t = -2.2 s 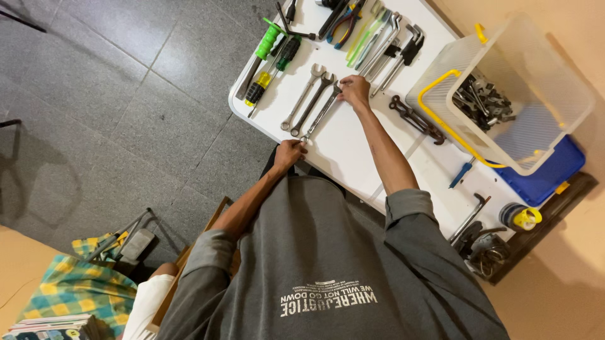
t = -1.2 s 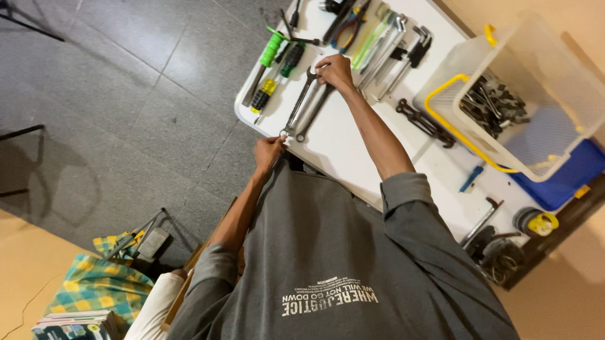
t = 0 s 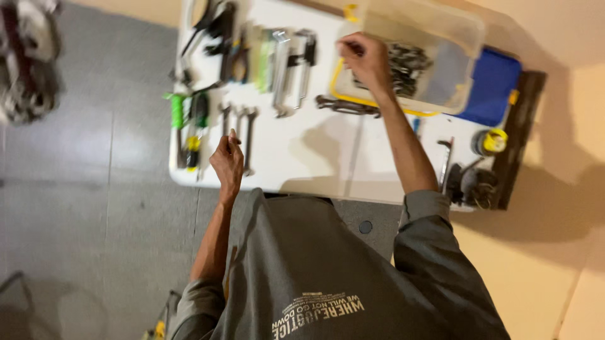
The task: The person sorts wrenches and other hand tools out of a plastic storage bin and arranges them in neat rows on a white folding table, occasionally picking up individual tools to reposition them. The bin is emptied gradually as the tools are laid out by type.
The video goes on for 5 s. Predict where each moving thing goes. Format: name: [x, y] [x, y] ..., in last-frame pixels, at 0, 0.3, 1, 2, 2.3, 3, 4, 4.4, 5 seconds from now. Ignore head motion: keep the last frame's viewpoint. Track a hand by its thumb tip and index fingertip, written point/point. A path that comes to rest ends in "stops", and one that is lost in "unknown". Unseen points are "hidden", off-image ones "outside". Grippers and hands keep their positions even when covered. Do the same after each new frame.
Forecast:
slim silver combination wrench: hidden hidden hidden [403, 71] [446, 80] [303, 139] [266, 144] [261, 142] [260, 150]
left hand: [233, 134]/[238, 146] [347, 81]/[342, 90] [400, 36]/[398, 34] [406, 51]/[403, 47] [426, 77]/[418, 90] [302, 172]/[294, 161] [263, 178]/[258, 176] [262, 173]/[256, 170] [377, 73]/[378, 69]
right hand: [340, 46]/[340, 45] [425, 64]/[423, 62] [387, 91]/[382, 89] [446, 68]/[435, 65] [506, 53]/[496, 58] [324, 112]/[317, 102] [269, 116]/[269, 116] [272, 115]/[271, 116] [417, 71]/[416, 65]

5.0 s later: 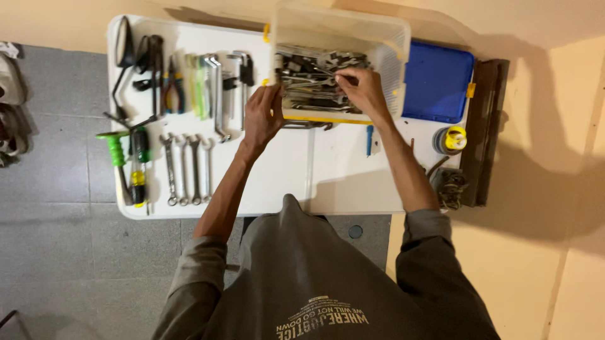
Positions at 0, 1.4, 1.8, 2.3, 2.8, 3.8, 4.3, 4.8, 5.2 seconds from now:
silver combination wrench: hidden hidden [360, 76] [330, 110] [236, 178] [205, 179] [186, 178] [184, 180] [182, 181]
left hand: [280, 92]/[280, 88] [314, 61]/[312, 61] [329, 73]/[326, 60] [295, 140]/[307, 132] [236, 210]/[230, 198] [209, 217]/[197, 213] [183, 214]/[173, 209] stops
right hand: [338, 80]/[338, 73] [343, 87]/[345, 85] [395, 69]/[391, 64] [389, 69]/[368, 72] [240, 149]/[243, 150] [210, 150]/[211, 154] [184, 143]/[190, 140] [182, 147]/[188, 142] [180, 149]/[174, 141]

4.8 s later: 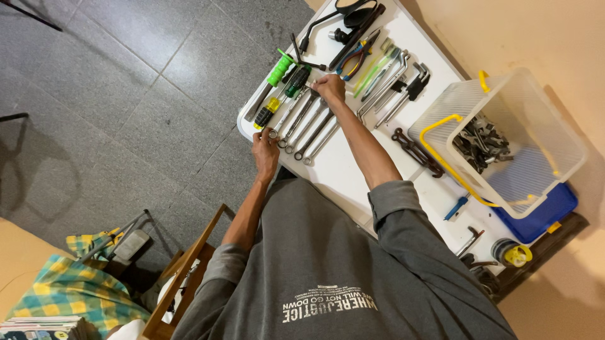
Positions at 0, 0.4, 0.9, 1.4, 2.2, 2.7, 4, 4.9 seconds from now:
silver combination wrench: [289, 111] [290, 110] [294, 108] [302, 107] stops
small silver combination wrench: hidden hidden hidden hidden hidden hidden [514, 136] [386, 157]
left hand: [274, 138]/[272, 129] [275, 136]/[271, 127] [273, 136]/[274, 126] [276, 135]/[281, 123] [366, 122]/[371, 110] [491, 128]/[505, 123] [496, 135]/[508, 127] [364, 178]/[366, 178]
right hand: [311, 86]/[317, 85] [311, 85]/[313, 76] [317, 88]/[317, 84] [327, 87]/[321, 80] [506, 121]/[503, 115] [472, 125]/[469, 120] [521, 144]/[520, 138] [401, 145]/[397, 143]

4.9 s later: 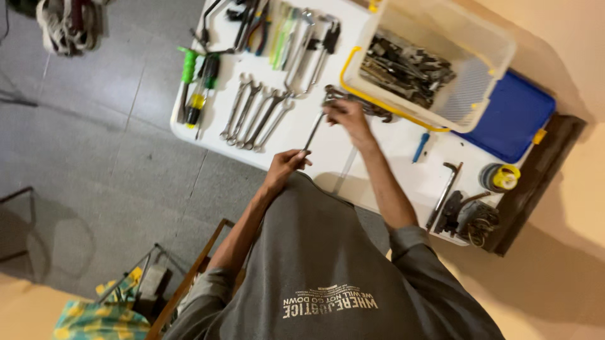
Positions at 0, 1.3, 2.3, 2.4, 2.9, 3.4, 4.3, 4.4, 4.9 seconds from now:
small silver combination wrench: [315, 127] [289, 125] [279, 127] [278, 127] [293, 128] stops
brass-toned adjustable wrench: hidden hidden hidden hidden hidden hidden [388, 58] [398, 61] [478, 87]
left hand: [303, 154]/[309, 154] [263, 153]/[260, 140] [258, 155]/[259, 144] [258, 153]/[258, 144] [278, 146]/[278, 133] [404, 55]/[411, 49] [398, 44]/[409, 34] [398, 47]/[410, 35] [458, 100]/[467, 82]
right hand: [326, 111]/[325, 110] [296, 108]/[298, 112] [284, 111]/[289, 117] [283, 113]/[288, 118] [310, 107]/[310, 109] [433, 64]/[433, 62] [399, 68]/[399, 66] [410, 63]/[410, 62] [483, 84]/[490, 76]

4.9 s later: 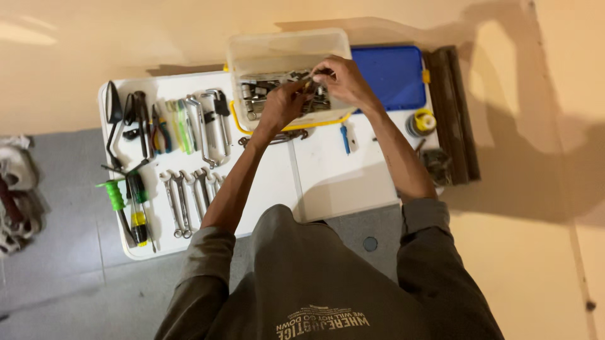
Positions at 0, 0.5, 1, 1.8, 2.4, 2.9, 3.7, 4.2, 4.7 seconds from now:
brass-toned adjustable wrench: [310, 83] [323, 145] [368, 156] [375, 124] [376, 119] [384, 111] stops
large silver combination wrench: hidden hidden hidden [277, 106] [277, 106] [277, 106] [277, 106] [282, 104] [279, 80]
left hand: [309, 99]/[306, 83] [316, 134]/[318, 137] [348, 142]/[355, 153] [364, 128]/[363, 121] [357, 122]/[357, 116] [365, 120]/[366, 118] [287, 124]/[287, 122] [271, 139]/[274, 137] [271, 158]/[274, 154]
right hand: [314, 78]/[316, 70] [327, 168]/[336, 145] [369, 166]/[375, 150] [381, 130]/[382, 120] [385, 125]/[393, 113] [401, 120]/[405, 110] [290, 97]/[288, 97] [276, 112]/[270, 105] [279, 78]/[278, 75]

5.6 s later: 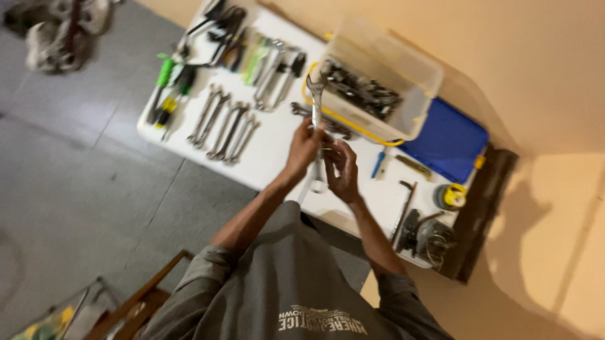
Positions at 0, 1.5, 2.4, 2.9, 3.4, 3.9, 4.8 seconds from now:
large silver combination wrench: [317, 130] [209, 115] [204, 107] stops
long dark metal tool: hidden hidden hidden hidden hidden [354, 89] [459, 124]
left hand: [324, 126]/[325, 122] [195, 139]/[193, 132] [196, 133]/[190, 125] [244, 94]/[246, 85] [361, 71]/[372, 56] [358, 76]/[371, 62] [443, 135]/[451, 119]
right hand: [325, 160]/[338, 143] [222, 95]/[223, 87] [218, 86]/[218, 85] [340, 85]/[340, 81] [376, 107]/[376, 105] [369, 94]/[369, 94] [460, 127]/[463, 121]

